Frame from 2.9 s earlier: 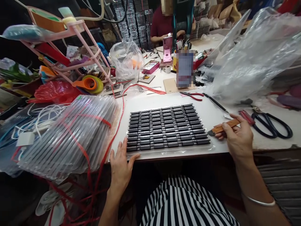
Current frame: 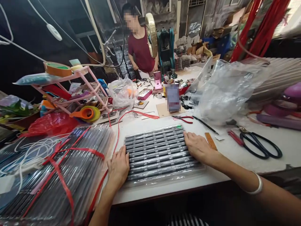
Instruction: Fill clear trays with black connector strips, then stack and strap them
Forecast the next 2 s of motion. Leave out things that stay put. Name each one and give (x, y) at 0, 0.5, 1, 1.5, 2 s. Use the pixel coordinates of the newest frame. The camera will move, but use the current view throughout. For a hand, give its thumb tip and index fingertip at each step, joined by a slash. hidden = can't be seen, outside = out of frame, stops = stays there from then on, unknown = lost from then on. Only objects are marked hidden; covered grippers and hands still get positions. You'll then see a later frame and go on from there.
left hand: (126, 154)/(125, 146) (125, 153)/(126, 145) (145, 146)/(137, 133) (145, 141)/(140, 131) (149, 142)/(146, 133)
right hand: (190, 141)/(183, 136) (183, 134)/(180, 129) (173, 142)/(169, 130) (176, 125)/(173, 120) (174, 129)/(172, 120)

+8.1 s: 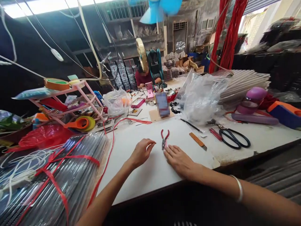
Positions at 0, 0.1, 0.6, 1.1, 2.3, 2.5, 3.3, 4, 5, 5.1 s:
red-handled pliers: (164, 139) (160, 143) (159, 135) stops
small pink paper slip: hidden hidden (167, 159) (165, 155) (169, 151) (171, 148) (172, 150) (172, 149) (169, 149) (169, 149)
black pen: (191, 126) (191, 126) (191, 126) (191, 126) (191, 126) (191, 126) (207, 144) (200, 142) (188, 149) (188, 149)
left hand: (155, 145)/(158, 146) (161, 149)/(166, 149) (161, 142)/(163, 143) (159, 173)/(167, 162) (168, 168)/(167, 155) (169, 166)/(170, 151) (174, 171)/(172, 153) (171, 172)/(171, 152) (171, 178)/(172, 154) (171, 177)/(172, 153)
right hand: (170, 157)/(163, 150) (172, 165)/(164, 156) (166, 176)/(162, 167) (172, 167)/(164, 162) (183, 158)/(174, 152) (193, 143)/(190, 140) (186, 143)/(188, 143) (181, 137)/(177, 140) (171, 151)/(174, 154) (170, 151)/(173, 154)

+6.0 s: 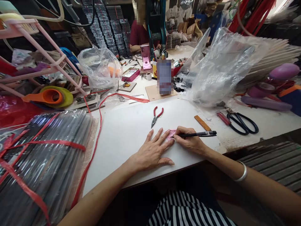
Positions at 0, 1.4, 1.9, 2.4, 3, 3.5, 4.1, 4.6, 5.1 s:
black pen: (195, 134) (196, 135) (197, 134) (197, 132) (204, 131) (201, 133) (201, 133) (201, 132) (180, 101)
left hand: (175, 165)/(175, 139) (175, 166)/(174, 139) (175, 165)/(174, 139) (175, 165)/(174, 140) (176, 164)/(175, 138) (182, 164)/(178, 139) (182, 165)/(179, 139) (182, 165)/(179, 139) (179, 163)/(175, 138)
right hand: (175, 135)/(179, 140) (176, 135)/(179, 139) (177, 135)/(181, 139) (177, 133)/(183, 137) (184, 133)/(187, 137) (183, 134)/(186, 137) (183, 133)/(185, 138) (184, 135)/(187, 138) (177, 115)/(182, 115)

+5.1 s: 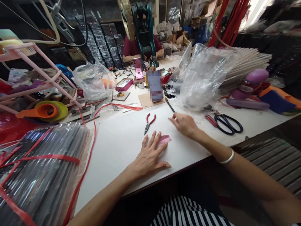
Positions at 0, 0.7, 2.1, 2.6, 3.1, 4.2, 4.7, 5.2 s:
clear plastic tray lid: (272, 161) (272, 161) (287, 172) (295, 171) outside (288, 178) (299, 178) (299, 178)
small pink paper slip: (165, 139) (238, 220) outside outside outside stops
left hand: (171, 168)/(167, 144) outside/(244, 200) (258, 189)/(258, 161) (258, 185)/(255, 159) (260, 183)/(257, 160) (264, 160)/(258, 148) (260, 160)/(254, 146) (258, 158)/(263, 156)
right hand: (168, 121)/(172, 121) outside/(248, 221) outside unknown

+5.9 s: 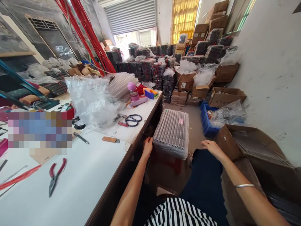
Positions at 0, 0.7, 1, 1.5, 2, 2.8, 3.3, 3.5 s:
small pink paper slip: (181, 121) (181, 121) (181, 121) (181, 121) (181, 121) (182, 122) (193, 114) (186, 109)
left hand: (154, 138)/(152, 137) (155, 136)/(153, 132) (162, 123)/(160, 123) (164, 122)/(161, 121) (163, 124)/(161, 123) (161, 124)/(160, 123) (160, 123)/(159, 121) (160, 135)/(160, 140)
right hand: (201, 138)/(201, 138) (170, 124)/(168, 120) (170, 124)/(167, 120) (170, 123)/(167, 119) (184, 120)/(184, 119) (182, 117)/(183, 116) (194, 111)/(195, 112) (186, 108)/(186, 108)

